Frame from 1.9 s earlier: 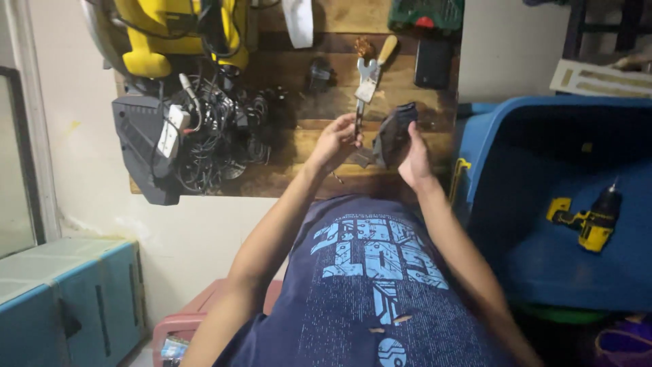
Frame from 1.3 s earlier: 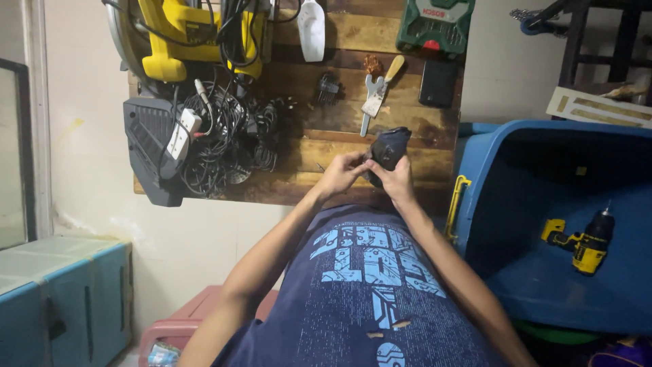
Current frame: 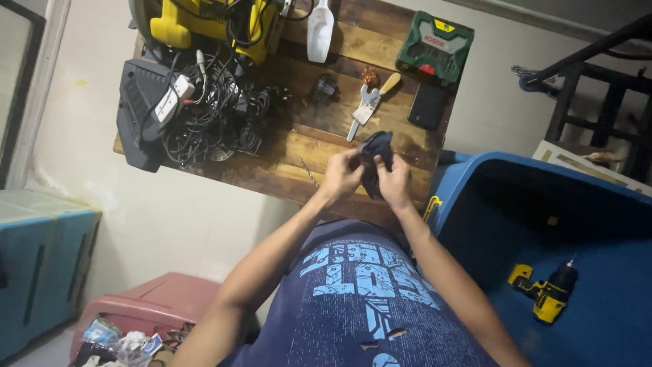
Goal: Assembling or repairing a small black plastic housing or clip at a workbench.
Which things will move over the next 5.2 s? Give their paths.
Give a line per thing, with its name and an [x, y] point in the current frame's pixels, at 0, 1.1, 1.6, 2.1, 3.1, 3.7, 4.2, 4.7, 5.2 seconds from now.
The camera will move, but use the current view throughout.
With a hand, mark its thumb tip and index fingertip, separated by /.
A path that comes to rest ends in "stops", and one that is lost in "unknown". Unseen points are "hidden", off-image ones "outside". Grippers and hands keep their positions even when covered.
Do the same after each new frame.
dark cloth rag: [375, 159] [408, 151] [380, 168] [391, 165] [387, 149] [426, 154] [441, 184] [452, 202] [434, 189]
dark metal hinge: [358, 158] [376, 152] [377, 154] [374, 153] [371, 145] [394, 152] [401, 169] [401, 173] [402, 177]
left hand: [367, 164]/[371, 159] [369, 155]/[364, 158] [377, 158]/[376, 153] [377, 160]/[375, 160] [373, 149]/[371, 147] [391, 151]/[389, 148] [406, 180]/[406, 173] [396, 180]/[393, 176] [365, 187]/[373, 170]
right hand: [376, 155]/[374, 156] [409, 149]/[404, 157] [390, 161]/[378, 161] [393, 165]/[390, 162] [390, 146]/[386, 154] [425, 145]/[421, 161] [448, 176]/[440, 179] [461, 194]/[452, 198] [441, 181]/[434, 186]

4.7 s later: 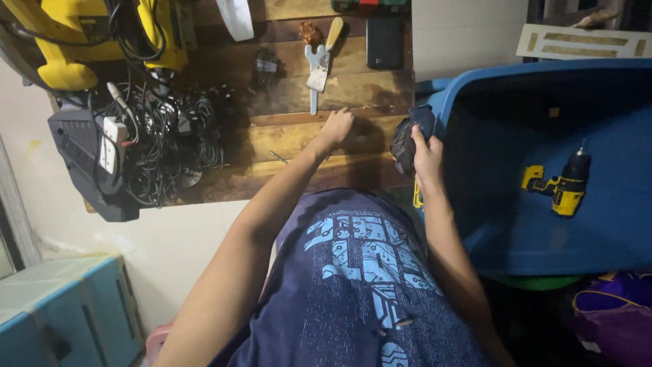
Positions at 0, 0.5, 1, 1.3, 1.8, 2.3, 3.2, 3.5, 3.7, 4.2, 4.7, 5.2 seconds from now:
dark cloth rag: [411, 138] [389, 131] [377, 124] [352, 117] [344, 112] [333, 102] [323, 105] [330, 114] [343, 109] [331, 116] [352, 124] [356, 114]
dark metal hinge: [315, 144] [315, 144] [322, 130] [323, 114] [318, 116] [313, 117] [304, 118] [314, 127] [310, 124] [311, 128] hidden hidden
left hand: [355, 129]/[351, 125] [322, 152]/[323, 131] [319, 135]/[313, 130] [331, 121]/[327, 108] [328, 119]/[327, 112] [320, 114]/[321, 108] [318, 116]/[324, 107] [316, 119]/[319, 125] [312, 116]/[313, 117] [317, 117]/[319, 119] [317, 106]/[334, 110] [334, 114]/[333, 112]
right hand: [416, 127]/[409, 133] [392, 119]/[388, 127] [379, 115]/[374, 124] [349, 119]/[357, 132] [340, 105]/[340, 114] [331, 106]/[339, 121] [323, 118]/[340, 110] [324, 112]/[329, 112] [341, 96]/[329, 105] [331, 115]/[329, 113] [352, 121]/[352, 112] [362, 110]/[365, 114]

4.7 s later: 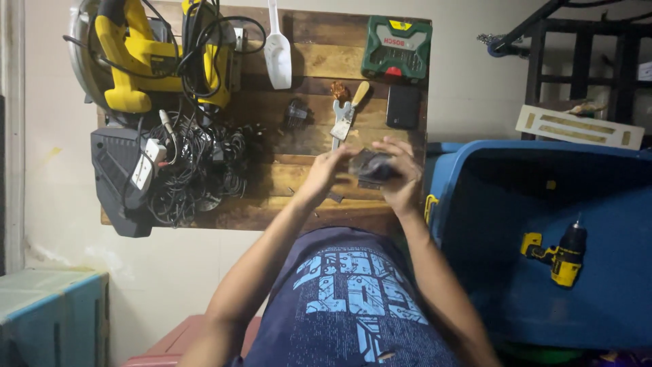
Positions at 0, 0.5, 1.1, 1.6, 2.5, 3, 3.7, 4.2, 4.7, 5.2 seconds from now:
dark cloth rag: [375, 167] [377, 159] [374, 155] [414, 177] [395, 173] [377, 171] [370, 161] [373, 162] [385, 164] [396, 170]
dark metal hinge: hidden hidden [358, 162] [377, 159] [364, 172] stops
dark metal hinge: [335, 197] [335, 197] [335, 197] [335, 197] [329, 186] [328, 180] [345, 164] [351, 164] [357, 168] [351, 160]
left hand: [344, 148]/[358, 153] [357, 157]/[356, 155] [349, 166]/[351, 161] [373, 174]/[375, 167] [332, 194]/[335, 183] [329, 180]/[328, 181] [348, 167]/[345, 157] [345, 163]/[346, 162] [351, 166]/[350, 164] [348, 164]/[353, 161]
right hand: [375, 164]/[377, 157] [384, 156]/[385, 160] [379, 150]/[385, 155] [418, 169]/[422, 186] [398, 164]/[405, 178] [378, 165]/[377, 170] [376, 161]/[374, 165] [382, 146]/[367, 156] [397, 146]/[379, 156] [407, 154]/[388, 157]

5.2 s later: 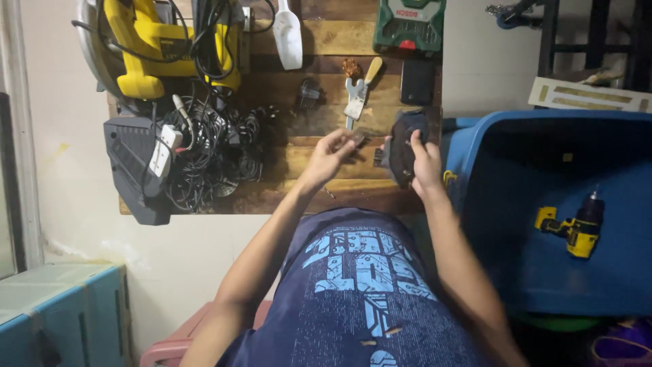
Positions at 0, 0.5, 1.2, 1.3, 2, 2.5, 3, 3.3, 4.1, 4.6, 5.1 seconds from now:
dark cloth rag: [404, 146] [374, 150] [377, 149] [368, 154] [411, 170] [401, 184] [395, 182] [394, 179] [367, 169] [342, 141] [342, 141]
dark metal hinge: [379, 161] hidden hidden hidden hidden [391, 154] hidden hidden [394, 161] [419, 172] [471, 218]
dark metal hinge: [379, 157] hidden hidden hidden hidden [394, 152] hidden hidden [397, 160] [423, 171] [477, 218]
dark metal hinge: [379, 153] hidden hidden hidden hidden [397, 150] hidden hidden [401, 159] [428, 171] [484, 219]
dark metal hinge: [357, 139] [356, 149] [357, 154] [357, 154] [375, 145] [385, 153] hidden hidden [383, 159] [405, 170] [452, 213]
left hand: [354, 143]/[359, 140] [361, 160]/[361, 159] [358, 161]/[359, 161] [362, 162]/[364, 157] [368, 151]/[374, 142] [380, 163]/[384, 143] [373, 167]/[381, 147] [372, 167]/[382, 147] [385, 170]/[385, 163] [398, 168]/[401, 164] [450, 229]/[458, 211]
right hand: [415, 127]/[395, 133] [375, 155]/[385, 141] [378, 145]/[385, 155] [369, 152]/[381, 158] [422, 154]/[429, 169] [423, 170]/[428, 181] [422, 176]/[431, 189] [425, 175]/[431, 187] [397, 182]/[409, 169] [407, 186]/[408, 174] [446, 223]/[449, 214]

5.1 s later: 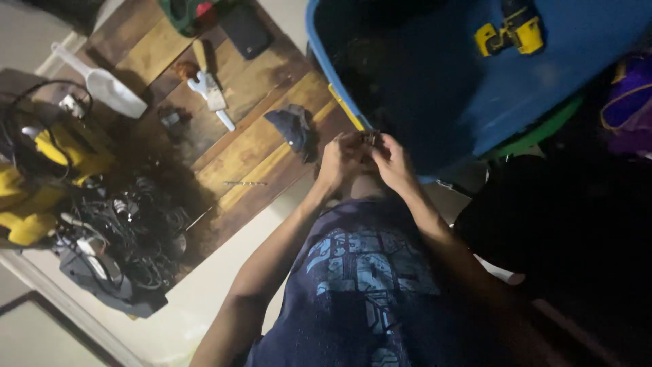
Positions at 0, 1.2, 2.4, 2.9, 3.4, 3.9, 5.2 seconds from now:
dark metal hinge: [369, 140] [432, 23] hidden hidden hidden hidden hidden
dark metal hinge: [369, 139] [432, 23] hidden hidden hidden hidden hidden
dark metal hinge: [369, 139] [432, 23] hidden hidden hidden hidden hidden
dark metal hinge: [369, 139] [432, 23] hidden hidden hidden hidden hidden
left hand: [370, 159]/[366, 136] [434, 14]/[442, 15] [403, 20]/[399, 20] [415, 22]/[410, 21] [424, 23]/[424, 21] [338, 85]/[339, 73] [264, 159]/[262, 145]
right hand: [373, 150]/[371, 139] [433, 21]/[429, 19] [411, 2]/[406, 5] [414, 13]/[409, 19] [437, 37]/[438, 27] [348, 71]/[345, 64] [279, 102]/[278, 93]

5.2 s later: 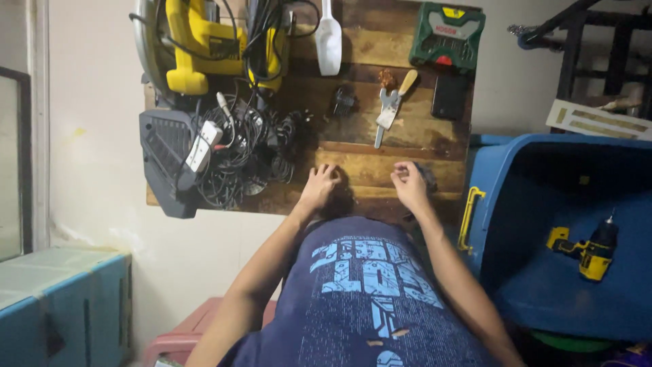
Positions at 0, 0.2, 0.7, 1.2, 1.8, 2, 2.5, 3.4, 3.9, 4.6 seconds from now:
dark cloth rag: [426, 179] [410, 175] [383, 157] [388, 149] [400, 166] [389, 157] [376, 175] [353, 175] [357, 151] [357, 151]
thin metal drill bit: hidden [333, 175] hidden hidden hidden hidden hidden [382, 147] [448, 202] hidden
left hand: [331, 189]/[341, 178] [331, 185]/[336, 178] [377, 157]/[381, 153] [391, 156]/[395, 154] [410, 168]/[406, 168] [412, 170]/[411, 167] [435, 175]/[449, 163] [432, 153]/[433, 150] [491, 212]/[488, 209] [554, 205]/[561, 205]
right hand: [393, 171]/[397, 163] [400, 174]/[409, 164] [397, 148]/[401, 138] [417, 137]/[418, 130] [433, 164]/[421, 156] [436, 170]/[433, 151] [429, 184]/[437, 176] [413, 193]/[412, 184] [496, 223]/[492, 220] [493, 202]/[489, 200]

